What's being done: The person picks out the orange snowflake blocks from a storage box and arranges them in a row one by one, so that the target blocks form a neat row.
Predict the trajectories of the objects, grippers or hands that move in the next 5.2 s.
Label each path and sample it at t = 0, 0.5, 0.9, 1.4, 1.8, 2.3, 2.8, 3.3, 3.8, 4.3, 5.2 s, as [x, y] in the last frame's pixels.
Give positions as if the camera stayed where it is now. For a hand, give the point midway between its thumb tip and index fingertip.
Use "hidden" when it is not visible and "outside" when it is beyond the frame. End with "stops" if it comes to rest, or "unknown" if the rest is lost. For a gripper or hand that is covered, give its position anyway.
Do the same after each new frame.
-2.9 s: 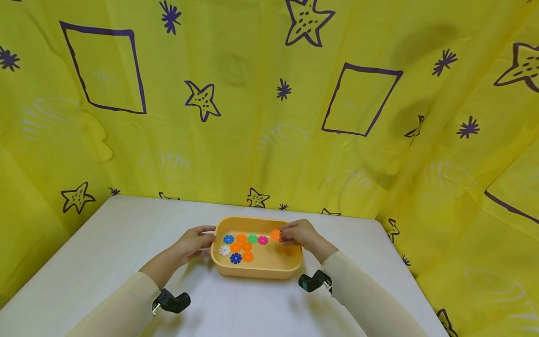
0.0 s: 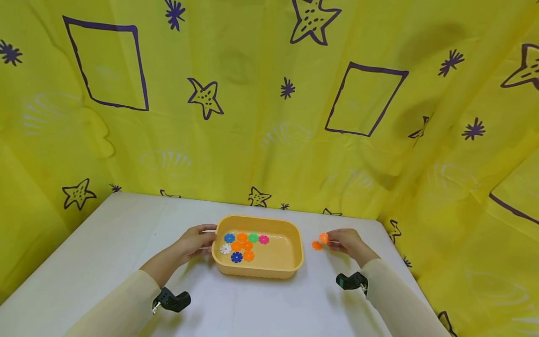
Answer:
right hand: [332, 237] [334, 239] [337, 242] [338, 243] [339, 244] [333, 237] [313, 230] [302, 228] [287, 233] [275, 240] [262, 248]

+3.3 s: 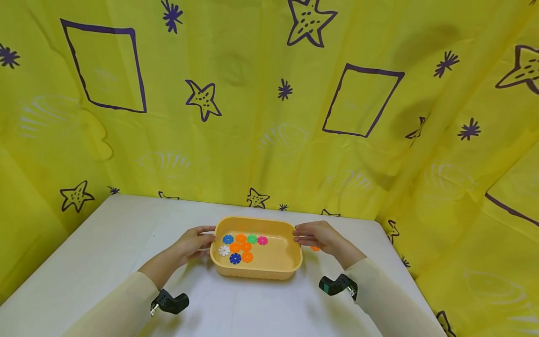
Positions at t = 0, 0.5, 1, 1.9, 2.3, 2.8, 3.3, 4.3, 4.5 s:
right hand: [300, 229] [286, 233] [273, 241] [260, 249] [259, 249] [256, 251] [254, 253] [253, 257] [252, 257]

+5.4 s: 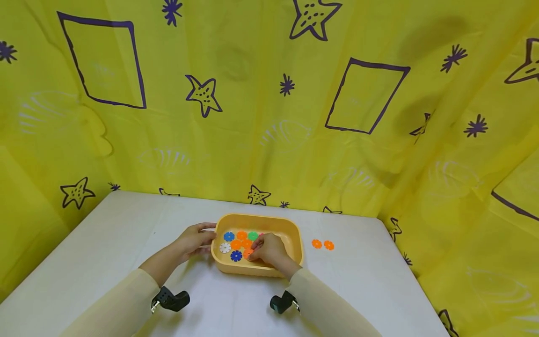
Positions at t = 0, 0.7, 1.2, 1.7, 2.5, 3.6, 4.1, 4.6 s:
orange snowflake block: [248, 254] [248, 254] [248, 254] [249, 252] [251, 252] [263, 248] [269, 245] [276, 240]
right hand: [254, 255] [255, 255] [255, 254] [256, 252] [258, 252] [269, 246] [275, 243] [283, 237]

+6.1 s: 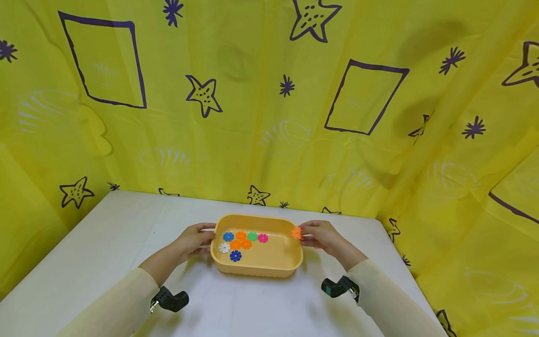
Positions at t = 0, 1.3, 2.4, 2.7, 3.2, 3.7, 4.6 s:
orange snowflake block: [296, 233] [319, 236] [334, 237] [337, 239] [338, 242] [340, 244] [342, 246]
right hand: [304, 231] [327, 234] [340, 236] [343, 239] [345, 241] [347, 243] [350, 246]

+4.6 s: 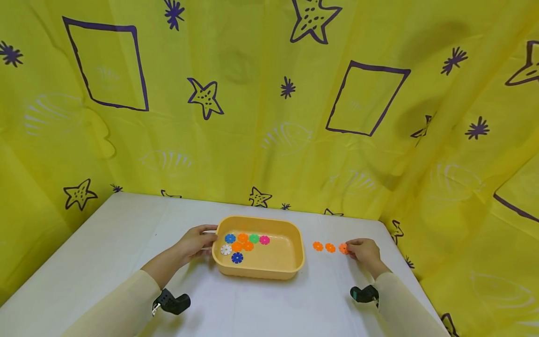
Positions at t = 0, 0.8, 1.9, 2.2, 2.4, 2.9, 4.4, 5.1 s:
right hand: [353, 248] [353, 244] [305, 224] [293, 226] [285, 227] [271, 233] [255, 244] [254, 246]

